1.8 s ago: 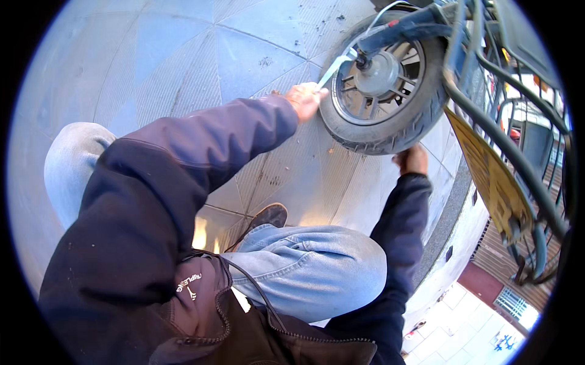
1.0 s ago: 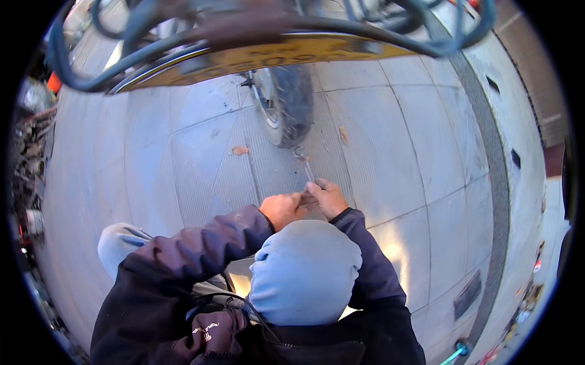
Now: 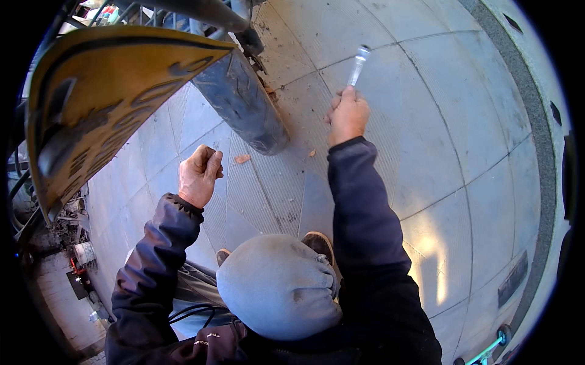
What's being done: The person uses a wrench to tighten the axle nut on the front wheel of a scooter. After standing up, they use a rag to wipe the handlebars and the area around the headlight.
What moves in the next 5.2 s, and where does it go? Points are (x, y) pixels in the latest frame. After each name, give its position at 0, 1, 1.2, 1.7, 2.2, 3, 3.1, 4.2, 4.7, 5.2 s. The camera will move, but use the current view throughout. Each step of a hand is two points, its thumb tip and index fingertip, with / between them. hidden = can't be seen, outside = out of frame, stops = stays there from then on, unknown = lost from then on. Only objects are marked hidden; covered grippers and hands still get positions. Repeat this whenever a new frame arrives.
silver ring wrench: (355, 77) (356, 72) (350, 76) (349, 91) (323, 157) (297, 166) (293, 168) (198, 226) (228, 267) (218, 273)
rusty metal pliers: hidden (338, 82) (338, 82) (351, 96) (320, 164) (293, 178) (289, 179) (175, 233) (211, 275) (191, 281)
left hand: (219, 153)/(216, 164) (218, 162)/(212, 171) (208, 167)/(202, 176) (223, 183)/(218, 192) (310, 358)/(292, 351) (159, 358)/(146, 346) (156, 356)/(141, 341) (156, 269)/(155, 259) (191, 282)/(188, 278) (146, 296)/(147, 287)
right hand: (349, 87)/(332, 94) (349, 83)/(363, 83) (346, 93)/(360, 87) (350, 108)/(359, 105) (319, 173)/(320, 176) (295, 182)/(301, 186) (292, 182)/(298, 186) (203, 250)/(208, 245) (230, 288)/(243, 283) (214, 305)/(239, 301)

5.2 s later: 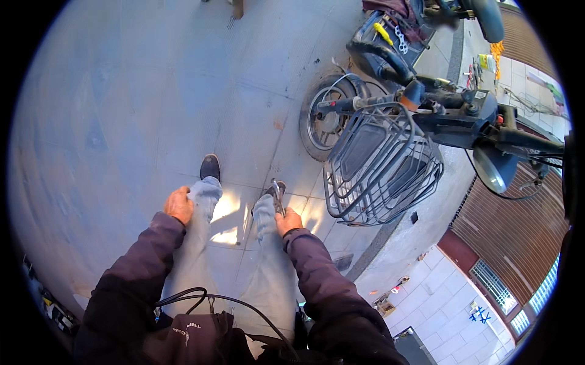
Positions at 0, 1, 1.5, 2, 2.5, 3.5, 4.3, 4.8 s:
silver ring wrench: (277, 197) (282, 177) (266, 83) (298, 20) (381, 42) (374, 17) (394, 35) (404, 46)
rusty metal pliers: (278, 202) (280, 182) (261, 86) (294, 20) (380, 40) (371, 11) (393, 30) (405, 42)
left hand: (186, 198)/(186, 189) (168, 72)/(173, 67) outside outside outside outside outside (392, 0)/(392, 4)
right hand: (279, 213)/(284, 212) (271, 185)/(276, 193) (250, 88)/(255, 102) (289, 18)/(287, 28) (374, 33)/(370, 33) (366, 6)/(358, 5) (373, 7)/(372, 8) outside/(385, 7)

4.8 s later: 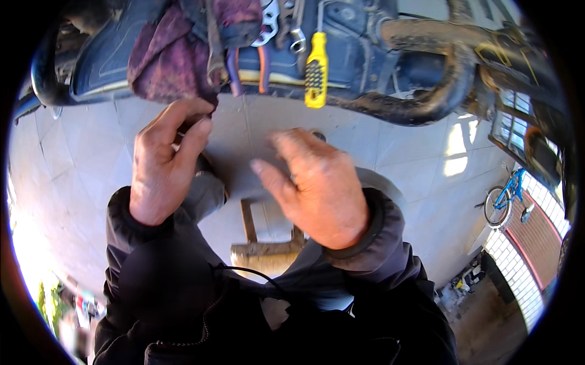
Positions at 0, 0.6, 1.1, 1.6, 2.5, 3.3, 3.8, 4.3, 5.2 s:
maroon rag: (178, 57) (178, 57) (178, 57) (178, 57) (170, 24) (207, 51) (210, 36) (182, 38) hidden
left hand: (203, 125)/(207, 111) (212, 127)/(208, 114) (186, 118)/(176, 95) (242, 28)/(233, 7) (239, 1)/outside outside (233, 26)/outside outside unknown
right hand: (263, 165)/(275, 141) (225, 147)/(235, 130) (227, 155)/(235, 133) (272, 169)/(277, 159) (260, 185)/(274, 166) (252, 158)/(267, 140) (234, 151)/(250, 131) (241, 156)/(257, 135) (340, 82)/(316, 39)

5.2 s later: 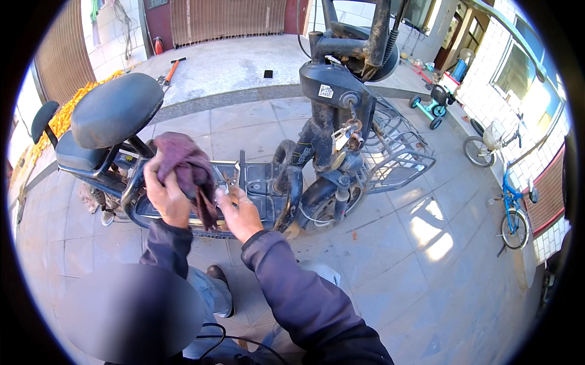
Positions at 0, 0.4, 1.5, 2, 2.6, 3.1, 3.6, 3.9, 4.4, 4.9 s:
maroon rag: (187, 172) (224, 178) (249, 158) (252, 170) (248, 163) (250, 171) (263, 182) (260, 183) (252, 184) (186, 167)
left hand: (165, 169)/(162, 158) (217, 209)/(214, 192) (237, 154)/(247, 149) (252, 183)/(252, 172) (242, 188)/(243, 174) (249, 185)/(245, 178) (263, 194)/(256, 190) (258, 195)/(254, 190) (252, 190)/(250, 183) (184, 165)/(176, 161)
right hand: (217, 192)/(225, 193) (224, 185)/(225, 177) (243, 175)/(266, 168) (255, 183)/(258, 181) (253, 175)/(250, 174) (311, 127)/(325, 111) (325, 79)/(352, 61) (310, 81)/(345, 66) (265, 110)/(284, 88) (246, 216)/(256, 217)

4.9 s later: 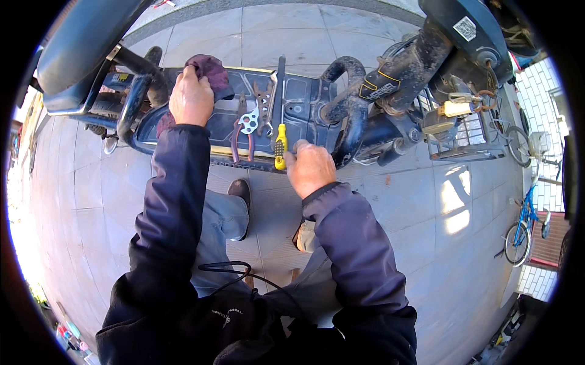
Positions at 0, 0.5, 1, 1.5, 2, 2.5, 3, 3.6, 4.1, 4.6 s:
maroon rag: (207, 80) (225, 97) (229, 105) (192, 124) (192, 124) (192, 124) (201, 89) (197, 15) hidden (540, 116)
yellow-handled screwdriver: (282, 132) (285, 127) (334, 144) (552, 162) (469, 196) (175, 108) (138, 118) (157, 115) (175, 109) (180, 109)
left hand: (204, 77)/(194, 71) (223, 94)/(213, 85) (225, 87)/(216, 78) (260, 98)/(259, 95) (282, 96)/(285, 100) (180, 87)/(186, 93) (140, 101)/(145, 105) (161, 94)/(166, 98) (180, 89)/(187, 93) (187, 89)/(192, 95)
right hand: (285, 153)/(297, 155) (278, 140)/(294, 139) (340, 170)/(351, 156) (552, 205)/(552, 186) (469, 246)/(472, 225) (248, 135)/(256, 121) (210, 119)/(217, 75) (304, 36)/(326, 1) unknown

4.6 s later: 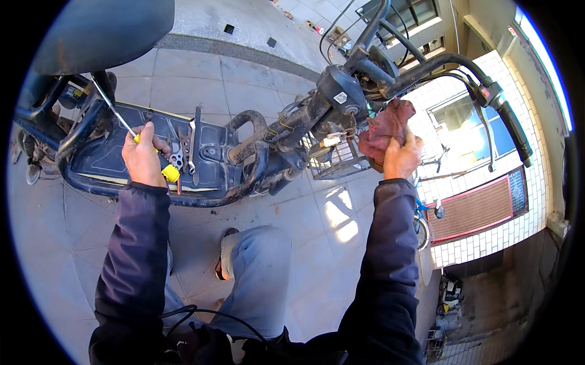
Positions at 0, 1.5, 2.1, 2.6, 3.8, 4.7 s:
maroon rag: (386, 130) (438, 80) (439, 87) (419, 70) (375, 92) (378, 103)
yellow-handled screwdriver: (139, 140) (159, 143) (152, 143) (160, 143) (167, 147) (175, 146)
left hand: (148, 123)/(149, 129) (164, 127)/(165, 133) (158, 126)/(159, 133) (169, 129)/(167, 136) (174, 132)/(177, 140) (183, 131)/(184, 138)
right hand: (394, 135)/(405, 125) (467, 90)/(466, 84) (464, 88)/(456, 88) (455, 74)/(447, 76) (393, 95)/(396, 99) (381, 84)/(402, 90)

